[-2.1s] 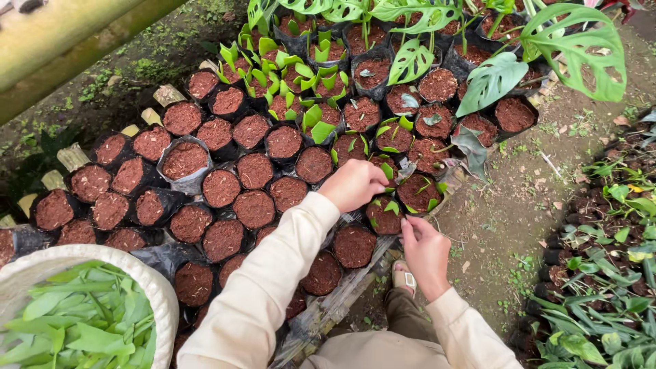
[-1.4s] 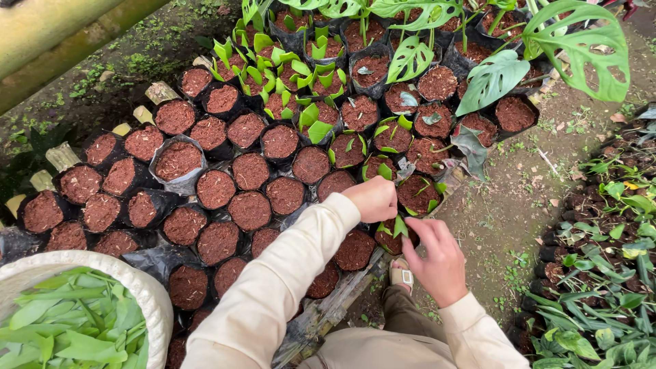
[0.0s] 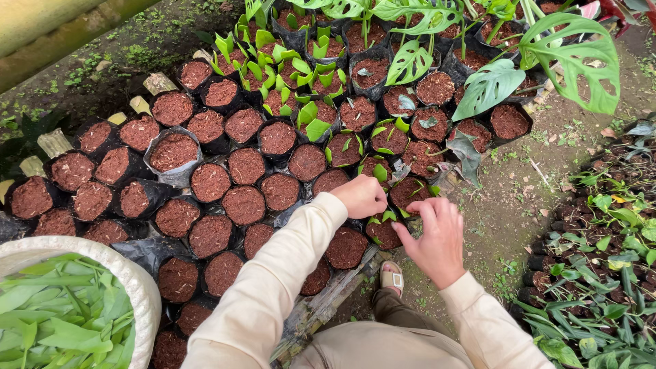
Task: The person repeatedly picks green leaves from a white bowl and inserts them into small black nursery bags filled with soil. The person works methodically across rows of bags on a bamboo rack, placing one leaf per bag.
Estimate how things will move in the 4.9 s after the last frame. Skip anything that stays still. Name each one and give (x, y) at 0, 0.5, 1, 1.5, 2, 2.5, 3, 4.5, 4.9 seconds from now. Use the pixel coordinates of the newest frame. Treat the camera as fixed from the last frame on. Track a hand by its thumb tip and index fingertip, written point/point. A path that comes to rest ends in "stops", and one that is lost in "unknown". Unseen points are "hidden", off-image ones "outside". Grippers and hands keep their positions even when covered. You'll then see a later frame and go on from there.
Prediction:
small green leaf cutting: (388, 215) (388, 214) (390, 213) (383, 205) (381, 202) (384, 208) (380, 207) hidden hidden
left hand: (382, 207)/(384, 206) (381, 206)/(384, 204) (382, 210)/(384, 203) (379, 210)/(383, 200) (377, 206)/(383, 200) (373, 206)/(384, 202) (369, 206)/(378, 199) outside outside
right hand: (394, 227)/(410, 208) (388, 218)/(413, 184) (402, 232)/(406, 226) (391, 215)/(398, 221) (387, 220)/(396, 219) (385, 215)/(390, 216) (385, 214)/(392, 218) (86, 300)/(97, 281) (95, 303)/(108, 294)

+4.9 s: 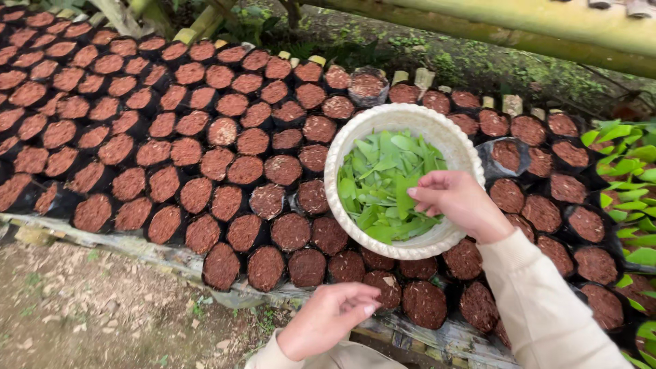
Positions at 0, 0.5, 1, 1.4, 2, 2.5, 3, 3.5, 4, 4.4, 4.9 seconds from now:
small green leaf cutting: hidden hidden hidden hidden (639, 367) (639, 367) (639, 367) (639, 367) outside outside hidden
notched green leaf cutting: (406, 193) (459, 252) (531, 300) outside outside outside outside outside outside outside outside
left hand: (371, 308)/(375, 292) (447, 265)/(444, 228) (517, 305)/(513, 268) outside/(605, 353) outside outside outside outside outside (575, 339)/(573, 333) (573, 347)/(561, 339)
right hand: (411, 192)/(413, 194) (478, 254)/(469, 253) (578, 328)/(572, 306) outside/(629, 354) outside outside outside outside outside outside outside

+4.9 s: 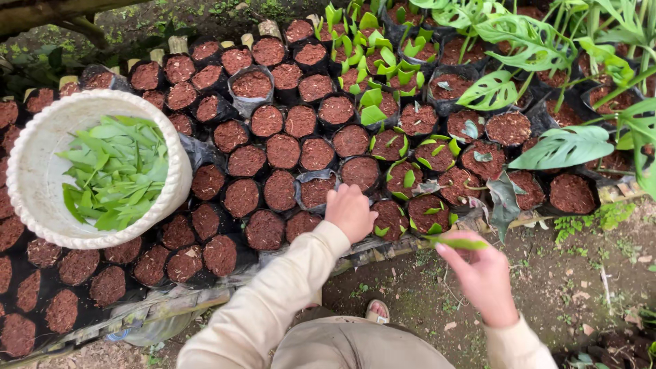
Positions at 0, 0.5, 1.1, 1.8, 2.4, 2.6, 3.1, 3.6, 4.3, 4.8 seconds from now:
notched green leaf cutting: (458, 243) (385, 212) (380, 210) (383, 201) (393, 181) (384, 193) (379, 193) stops
left hand: (371, 214)/(364, 212) (372, 209)/(375, 211) (368, 202)/(370, 204) (367, 202)/(367, 206) (369, 200)/(365, 202) (364, 200)/(367, 201) (365, 199)/(364, 204) (365, 199)/(362, 205) (363, 199)/(360, 199) (363, 197)/(359, 188)
right hand: (441, 249)/(441, 239) (393, 214)/(387, 210) (390, 209)/(379, 206) (392, 202)/(385, 198) (395, 186)/(393, 181) (392, 193)/(387, 191) (386, 195)/(382, 191) (385, 196)/(379, 189) (388, 191)/(375, 195) (389, 197)/(375, 199)

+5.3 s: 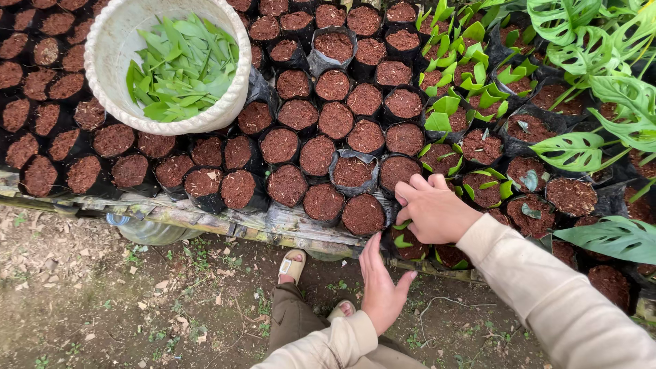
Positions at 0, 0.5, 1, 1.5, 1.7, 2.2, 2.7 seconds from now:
left hand: (412, 274)/(377, 234) (414, 269)/(386, 228) (414, 268)/(389, 229) (413, 269)/(387, 229) (413, 268)/(386, 229) (413, 270)/(385, 231) (388, 230)/(383, 230)
right hand: (414, 232)/(400, 227) (405, 239)/(404, 233) (405, 234)/(408, 228) (402, 238)/(401, 233) (404, 233)/(408, 230) (399, 232)/(404, 231) (398, 229)/(400, 225)

